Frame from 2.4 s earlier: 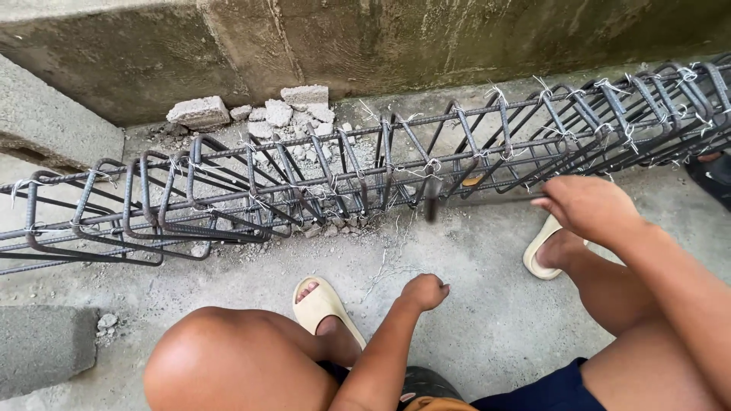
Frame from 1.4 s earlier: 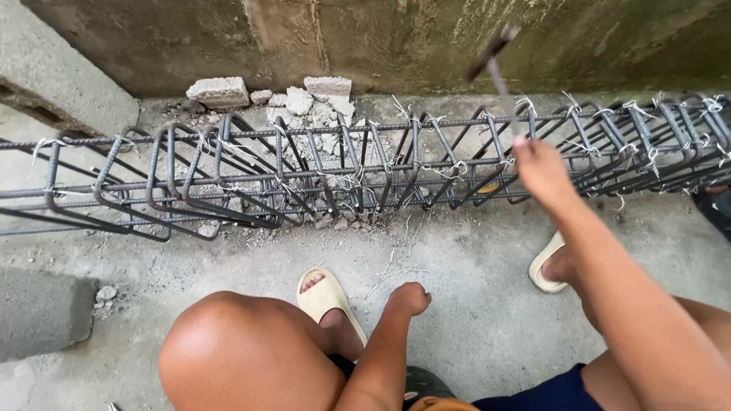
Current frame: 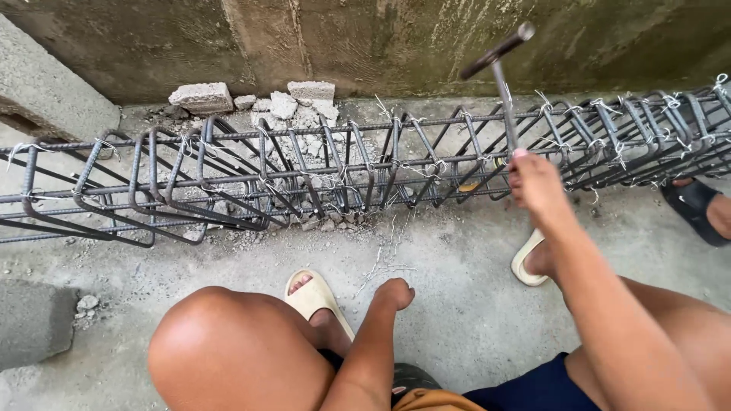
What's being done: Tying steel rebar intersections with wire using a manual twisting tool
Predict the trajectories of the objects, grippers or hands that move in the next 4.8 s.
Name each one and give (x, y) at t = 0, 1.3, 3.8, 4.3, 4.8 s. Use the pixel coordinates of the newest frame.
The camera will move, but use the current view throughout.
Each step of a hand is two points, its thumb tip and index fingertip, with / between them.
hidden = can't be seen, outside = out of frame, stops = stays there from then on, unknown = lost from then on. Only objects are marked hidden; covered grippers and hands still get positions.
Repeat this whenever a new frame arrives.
T-handled steel wire twisting hook: (503, 91) (556, 151) hidden hidden (509, 247)
short piece of tie wire: (395, 232) (395, 232) (381, 251) (383, 259) (415, 246)
left hand: (411, 291)/(403, 295) (438, 165)/(417, 134) (371, 277)/(369, 274) (376, 283)/(373, 277) (405, 258)/(406, 256)
right hand: (519, 153)/(507, 169) (608, 201)/(617, 215) unknown

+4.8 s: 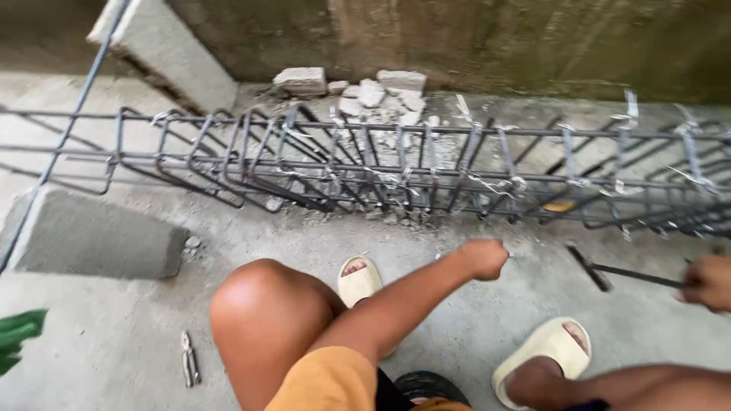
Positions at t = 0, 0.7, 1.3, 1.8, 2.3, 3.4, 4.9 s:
T-handled steel wire twisting hook: (623, 273) (566, 298) (505, 276) (479, 210) (563, 218) (619, 204) (461, 193)
short piece of tie wire: (503, 253) (514, 257) (526, 260) (485, 203) (520, 200) (624, 219) (530, 166)
left hand: (490, 265)/(491, 262) (527, 282)/(504, 256) (529, 250)/(531, 277) (471, 174)/(494, 182) (462, 158)/(521, 171) (582, 187)/(612, 201) (520, 139)/(532, 145)
right hand: (677, 296)/(700, 302) (623, 301)/(624, 299) (543, 278)/(548, 270) (525, 300)/(526, 238) (605, 259)/(589, 254) (638, 253)/(658, 274) (521, 236)/(530, 244)

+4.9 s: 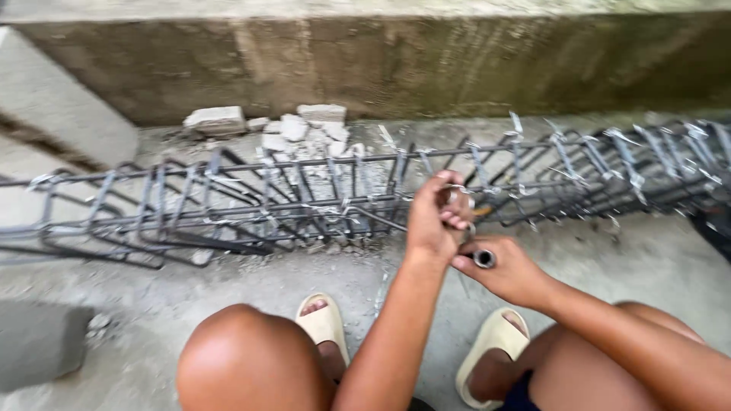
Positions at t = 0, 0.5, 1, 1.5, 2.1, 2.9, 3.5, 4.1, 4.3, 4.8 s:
T-handled steel wire twisting hook: (400, 227) (457, 210) (559, 225) (562, 204) (529, 219) (546, 196) (627, 172) (726, 201) (674, 259) (583, 297)
short piece of tie wire: (459, 200) (518, 211) (518, 223) hidden hidden hidden (582, 292) (463, 290) (425, 269) (413, 264)
left hand: (446, 174)/(456, 179) (534, 226)/(526, 217) (536, 249)/(526, 240) (598, 329)/(579, 335) (576, 321)/(566, 324) (594, 324)/(592, 326) (571, 306)/(591, 311) (455, 303)/(460, 303) (419, 288)/(419, 279) (409, 286)/(409, 269)
right hand: (459, 262)/(467, 267) (509, 273)/(519, 277) (568, 247)/(555, 243) (564, 266)/(553, 269) (538, 277)/(538, 290) (567, 243)/(554, 272) (722, 205)/(643, 220) outside (703, 282)/(689, 257) (633, 316)/(605, 303)

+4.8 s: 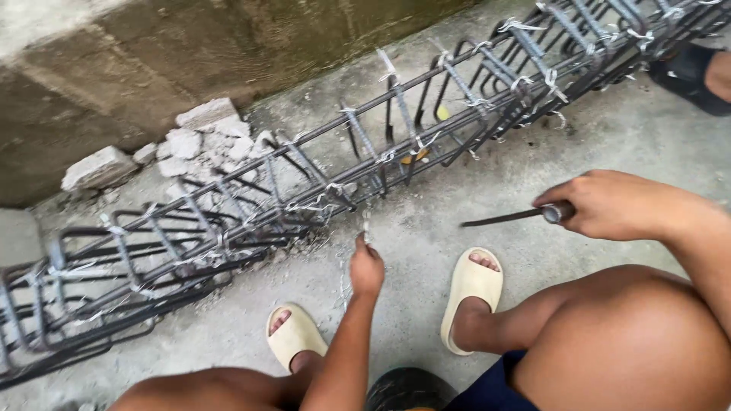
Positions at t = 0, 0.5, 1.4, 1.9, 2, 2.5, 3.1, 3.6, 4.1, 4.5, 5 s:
T-handled steel wire twisting hook: (520, 215) (477, 209) (456, 242) (455, 236) (453, 233) (452, 216) (448, 216) (451, 213) (449, 205) (438, 227) (439, 220)
short piece of tie wire: (365, 226) (359, 197) hidden hidden hidden hidden hidden hidden hidden hidden hidden
left hand: (369, 250)/(364, 233) (365, 218)/(368, 200) (376, 194)/(365, 202) (368, 190)/(360, 190) (368, 189)/(361, 188) (355, 170)/(346, 169) (354, 177)/(349, 175) (357, 179)/(354, 177) (360, 193)/(357, 195) (366, 198)/(361, 203) (369, 201)/(370, 208)
right hand: (572, 219)/(544, 211) (519, 241)/(499, 214) (473, 266)/(473, 261) (476, 252)/(476, 246) (475, 249)/(474, 242) (472, 238)/(476, 229) (471, 234)/(470, 230) (468, 227)/(457, 223) (467, 218)/(464, 224) (456, 238)/(446, 241) (455, 235)/(446, 231)

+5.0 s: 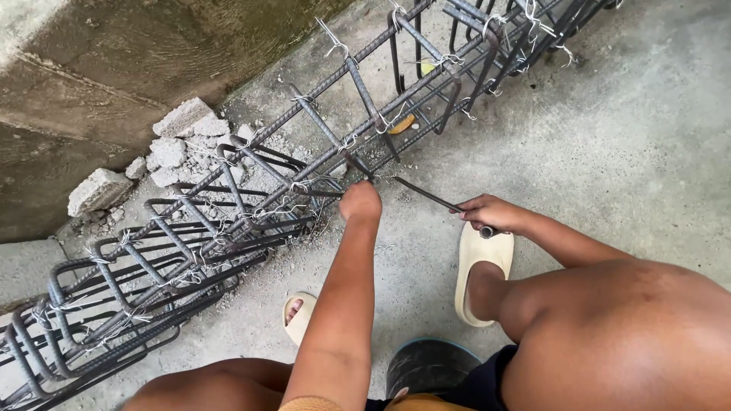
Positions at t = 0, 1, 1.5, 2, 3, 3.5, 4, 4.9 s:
T-handled steel wire twisting hook: (443, 202) (437, 208) (451, 209) (494, 203) (480, 192) (471, 191) (461, 201) (460, 219)
short piece of tie wire: hidden hidden hidden hidden (384, 179) (380, 187) (382, 189) (382, 199)
left hand: (364, 194)/(367, 199) (372, 191)/(376, 201) (381, 235)/(388, 240) (384, 234)/(395, 239) (401, 198)/(382, 186) (382, 194)/(392, 199) (380, 197)/(392, 203) (380, 207)/(387, 216)
right hand: (462, 217)/(453, 212) (461, 223)/(467, 233) (489, 215)/(480, 217) (516, 210)/(519, 208) (510, 210)/(503, 201) (500, 212)/(490, 199) (492, 216)/(478, 204) (488, 228)/(473, 227)

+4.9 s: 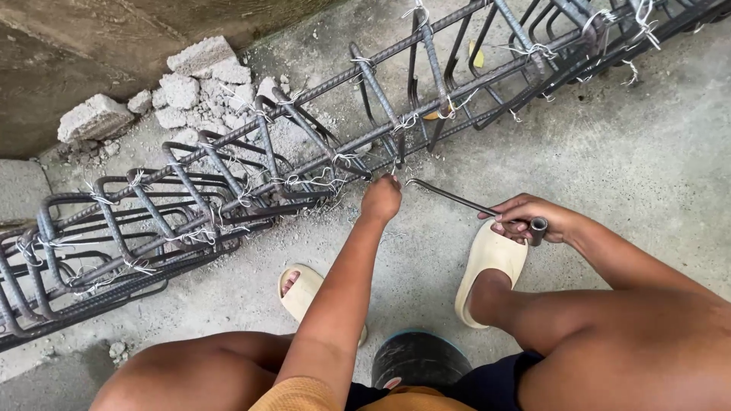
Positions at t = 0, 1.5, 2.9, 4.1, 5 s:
T-handled steel wire twisting hook: (471, 204) (449, 191) (421, 175) (405, 191) (390, 213)
short piece of tie wire: (394, 171) (391, 166) (395, 163) (393, 148) (358, 188)
left hand: (391, 180)/(395, 190) (398, 174)/(400, 184) (394, 169)/(405, 170) (410, 167)/(417, 158) (388, 189)/(399, 183)
right hand: (499, 218)/(481, 215) (475, 198)/(462, 200) (453, 184)/(438, 172) (420, 228)/(419, 201) (387, 226)/(395, 228)

